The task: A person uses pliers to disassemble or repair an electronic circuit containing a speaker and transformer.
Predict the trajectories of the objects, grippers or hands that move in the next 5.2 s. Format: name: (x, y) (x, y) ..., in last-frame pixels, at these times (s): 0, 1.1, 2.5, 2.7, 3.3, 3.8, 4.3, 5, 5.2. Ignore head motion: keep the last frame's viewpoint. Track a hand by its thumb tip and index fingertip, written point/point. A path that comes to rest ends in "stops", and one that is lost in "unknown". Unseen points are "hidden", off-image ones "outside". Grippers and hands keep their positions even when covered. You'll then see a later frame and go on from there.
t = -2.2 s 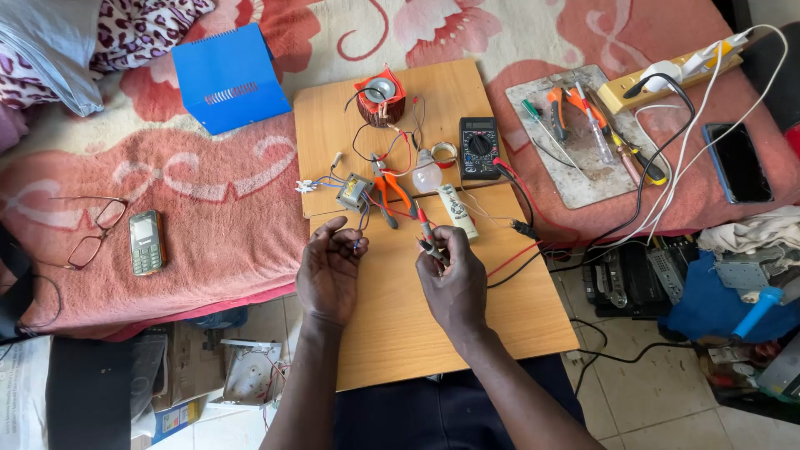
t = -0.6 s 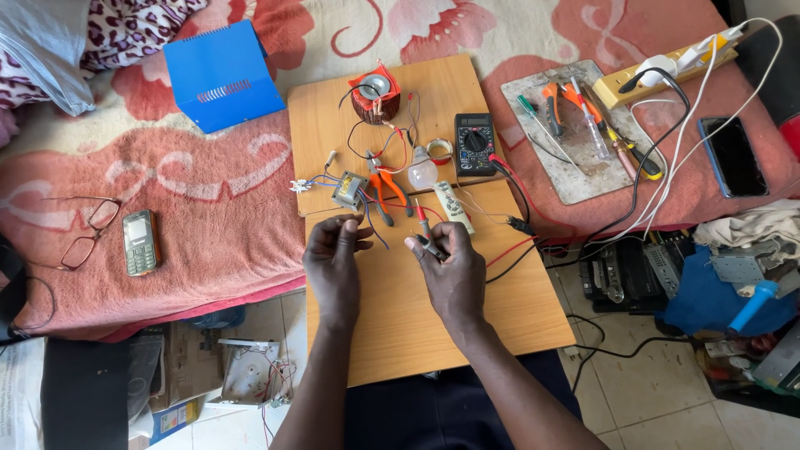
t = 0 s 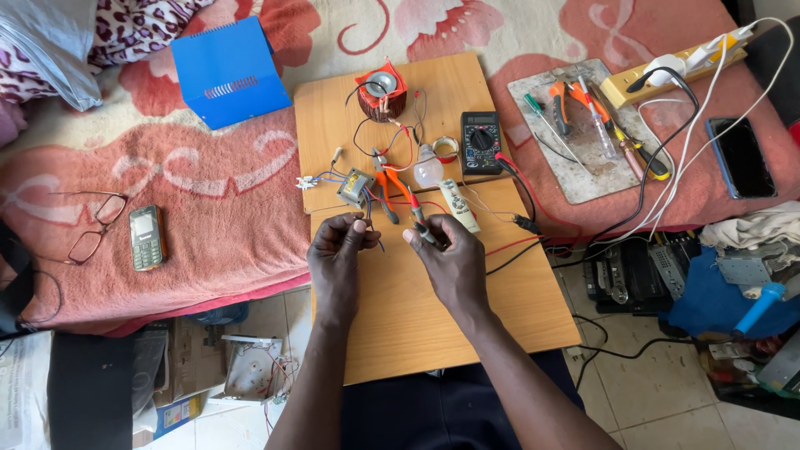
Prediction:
red and grey multimeter probe: (418, 214) (395, 227) (398, 235) (396, 230) (401, 233) (412, 248) stops
black and grey multimeter probe: (428, 235) (411, 233) (421, 200) (411, 196) (417, 205) (432, 215) (434, 230) stops
left hand: (359, 222)/(358, 218) (362, 220)/(363, 219) (365, 224)/(366, 224) (371, 215)/(372, 217) (381, 216)/(380, 220) (383, 223)/(385, 226) stops
right hand: (408, 232)/(418, 232) (395, 234)/(399, 226) (396, 200)/(403, 194) (384, 194)/(393, 190) (413, 195)/(401, 185) (412, 204)/(405, 193) stops

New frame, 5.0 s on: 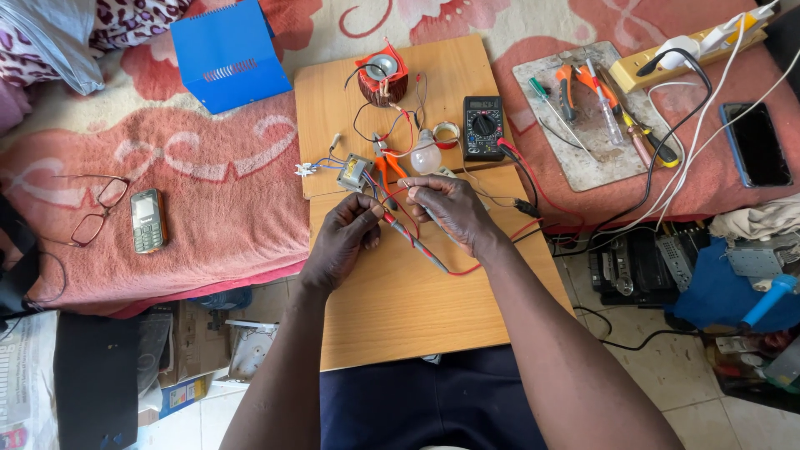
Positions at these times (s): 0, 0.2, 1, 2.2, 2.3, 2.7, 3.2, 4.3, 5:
black and grey multimeter probe: (436, 220) (436, 220) (435, 217) (410, 231) (409, 231) (409, 232) (410, 233) (415, 195) (411, 232)
right hand: (411, 192)/(405, 182) (410, 193)/(405, 181) (411, 192)/(407, 182) (406, 227)/(404, 237) (407, 224)/(408, 239) (408, 229)/(413, 242) (409, 231)/(412, 241) (414, 196)/(410, 186) (417, 230)/(412, 233)

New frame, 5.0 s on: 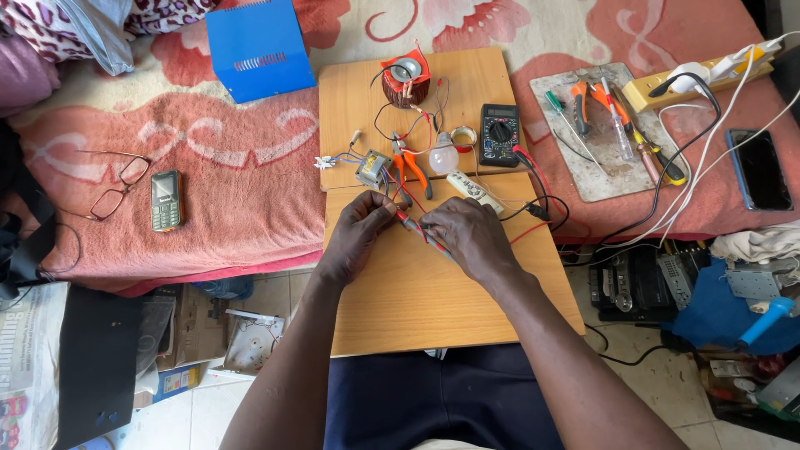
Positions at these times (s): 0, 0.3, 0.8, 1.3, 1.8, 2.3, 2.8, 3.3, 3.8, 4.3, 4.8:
black and grey multimeter probe: (426, 228) (425, 229) (427, 230) (428, 231) (428, 230) (428, 229) (428, 229) (425, 222) (429, 186) (423, 194) (425, 201)
right hand: (433, 227)/(427, 229) (430, 227)/(427, 233) (431, 227)/(425, 233) (431, 227)/(425, 232) (430, 226)/(422, 231) (431, 226)/(424, 232) (433, 225)/(424, 232) (426, 221)/(427, 226) (419, 195)/(412, 182) stops

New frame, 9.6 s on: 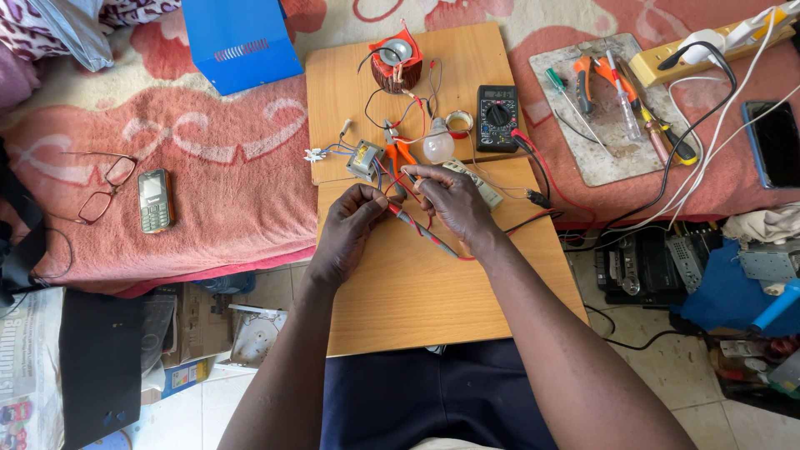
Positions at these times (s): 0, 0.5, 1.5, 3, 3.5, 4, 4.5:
red and grey multimeter probe: (415, 225) (412, 226) (409, 226) (438, 229) stops
left hand: (384, 199)/(383, 200) (380, 200)/(379, 199) (375, 204)/(375, 201) (336, 174)/(341, 183) (372, 175)/(346, 159) (371, 186)/(356, 158) (366, 192)/(359, 163)
right hand: (418, 184)/(409, 166) (419, 183)/(411, 165) (426, 177)/(422, 165) (408, 200)/(408, 187) (409, 197)/(411, 184) stops

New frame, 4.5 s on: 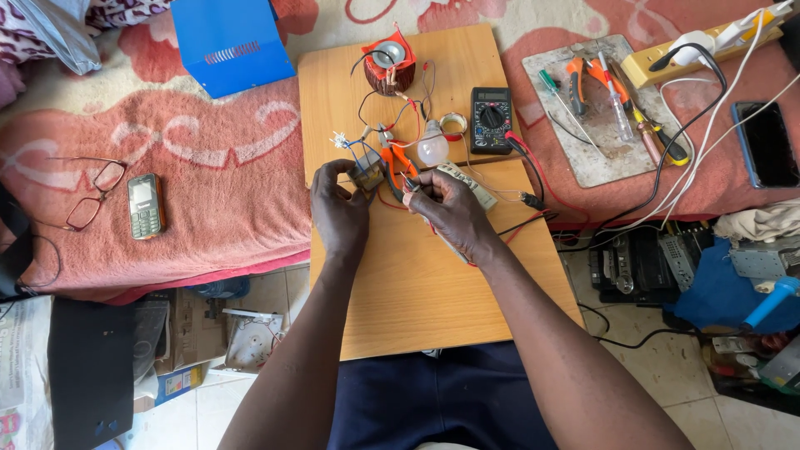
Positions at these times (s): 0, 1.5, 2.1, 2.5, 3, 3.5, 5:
small transformer with wires: (368, 172) (354, 155) (352, 155) (353, 155) (353, 155) (357, 151) (365, 151)
left hand: (360, 195)/(353, 167) (321, 183)/(322, 166) (348, 197)/(351, 186) (366, 193)/(364, 188) (359, 182)/(326, 161) (364, 172)/(338, 153) (357, 159)/(341, 141)
right hand: (404, 197)/(406, 185) (414, 181)/(415, 177) (410, 185)/(412, 179) (407, 188)/(410, 181) (407, 187)/(410, 181) (410, 184)/(410, 179) (412, 181)/(414, 178)

